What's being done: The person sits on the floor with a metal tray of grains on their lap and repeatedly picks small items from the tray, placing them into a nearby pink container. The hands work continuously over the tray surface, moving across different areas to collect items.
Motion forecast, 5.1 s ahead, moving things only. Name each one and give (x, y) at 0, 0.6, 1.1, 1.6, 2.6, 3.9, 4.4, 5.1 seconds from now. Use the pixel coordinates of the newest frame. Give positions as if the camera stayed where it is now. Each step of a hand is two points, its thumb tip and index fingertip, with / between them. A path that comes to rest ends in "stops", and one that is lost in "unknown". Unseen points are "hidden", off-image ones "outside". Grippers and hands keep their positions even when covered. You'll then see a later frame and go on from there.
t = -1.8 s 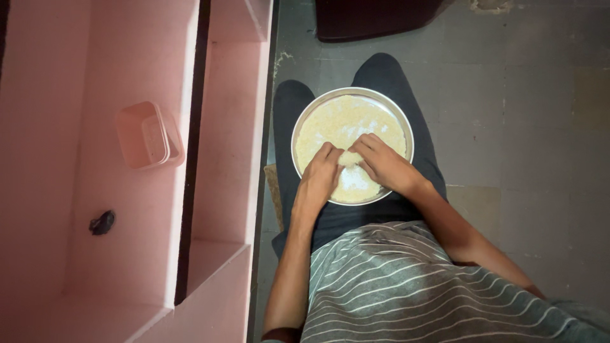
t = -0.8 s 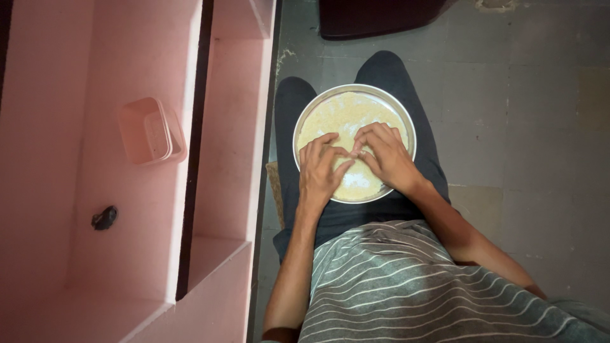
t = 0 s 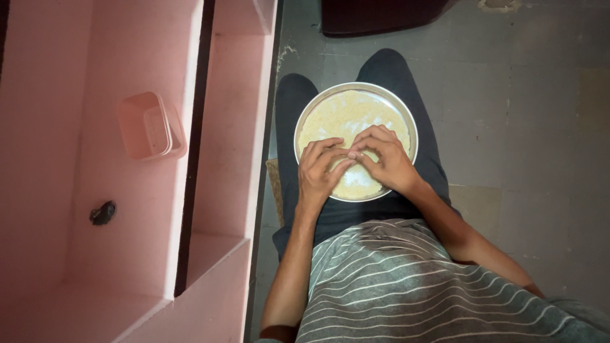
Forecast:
right hand: (350, 157)/(354, 151) (354, 155)/(356, 150) (362, 152)/(361, 150) (356, 153)/(365, 148) (356, 153)/(354, 148) (356, 159)/(358, 155) (357, 162)/(358, 156) (359, 165)/(360, 159)

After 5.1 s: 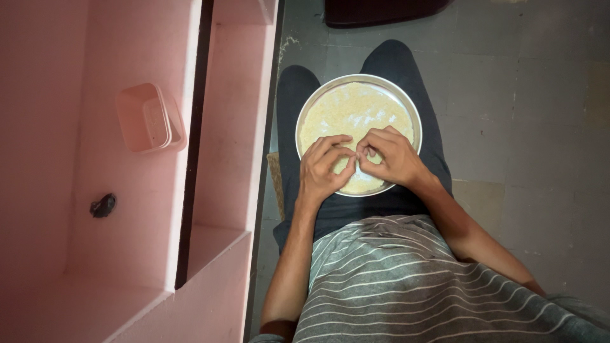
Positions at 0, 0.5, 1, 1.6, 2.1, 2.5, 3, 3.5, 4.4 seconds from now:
left hand: (354, 158)/(351, 153) (354, 160)/(350, 155) (344, 161)/(342, 157) (341, 156)/(340, 155) (343, 154)/(341, 154) (343, 153)/(341, 153) (343, 150)/(341, 152) (344, 150)/(342, 150) (353, 157)/(352, 149)
right hand: (360, 159)/(362, 153) (361, 160)/(363, 154) (363, 146)/(365, 140) (357, 145)/(359, 133) (358, 147)/(360, 135) (360, 144)/(362, 134) (352, 168)/(347, 143) (357, 151)/(353, 144) (359, 149)/(360, 132)

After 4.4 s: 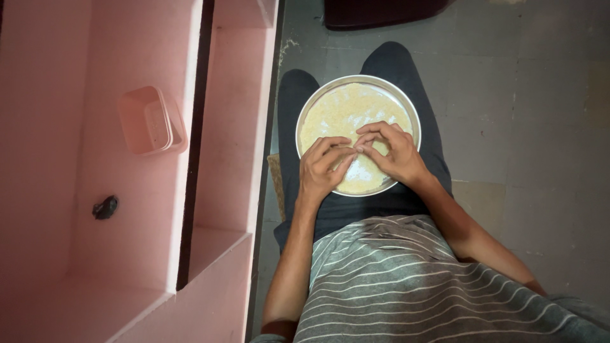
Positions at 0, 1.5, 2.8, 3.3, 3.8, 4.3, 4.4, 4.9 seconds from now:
right hand: (360, 149)/(361, 132) (361, 153)/(363, 131) (362, 147)/(365, 132) (361, 152)/(364, 132) (363, 147)/(362, 128) (361, 150)/(355, 135) (363, 150)/(356, 140) (362, 152)/(359, 145)

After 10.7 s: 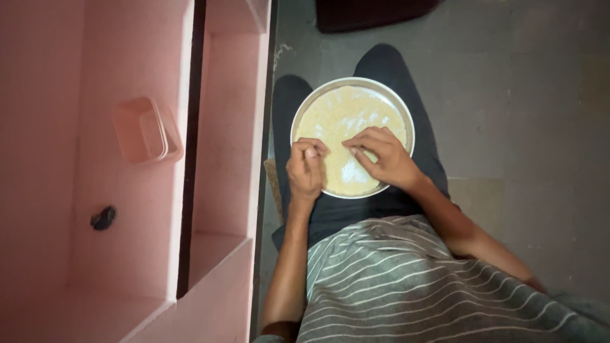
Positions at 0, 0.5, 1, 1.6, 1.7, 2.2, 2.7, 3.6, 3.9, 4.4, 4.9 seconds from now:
left hand: (312, 145)/(315, 147) (149, 122)/(147, 123) (135, 130)/(131, 130) (320, 172)/(308, 132) (338, 190)/(331, 139) (354, 171)/(348, 140) (344, 160)/(344, 148) (360, 164)/(351, 149) (353, 158)/(351, 150) stops
right hand: (353, 153)/(346, 145) (354, 151)/(348, 143) (352, 150)/(348, 142) (349, 187)/(346, 132) (355, 193)/(350, 131) (360, 176)/(352, 143) (361, 156)/(358, 146) (353, 158)/(352, 153) (355, 154)/(350, 148) (356, 149)/(353, 143) (358, 149)/(360, 143)

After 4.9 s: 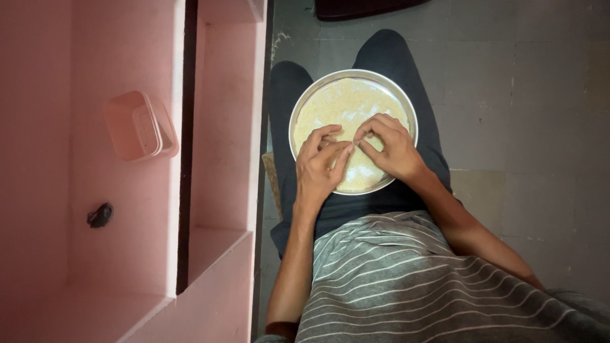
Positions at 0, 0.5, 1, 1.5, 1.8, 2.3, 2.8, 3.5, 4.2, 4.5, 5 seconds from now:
pale yellow grains: (351, 133) (350, 133) (351, 134) (350, 132) (349, 133) (352, 133) (351, 136) (350, 137) (353, 141) (352, 148) (353, 147)
left hand: (351, 150)/(348, 143) (350, 154)/(348, 147) (349, 152)/(348, 145) (366, 158)/(363, 151) (365, 160)/(363, 151) (341, 146)/(342, 139) (134, 115)/(126, 119) (300, 147)/(289, 131) (373, 188)/(343, 119) (373, 193)/(349, 129) (371, 198)/(353, 131)
right hand: (357, 143)/(359, 137) (355, 144)/(366, 137) (354, 143)/(355, 133) (358, 155)/(353, 141) (363, 153)/(353, 140) (358, 144)/(353, 124) (351, 156)/(349, 139) (354, 150)/(355, 130) (361, 150)/(359, 127) (358, 167)/(356, 140) (355, 169)/(347, 160)

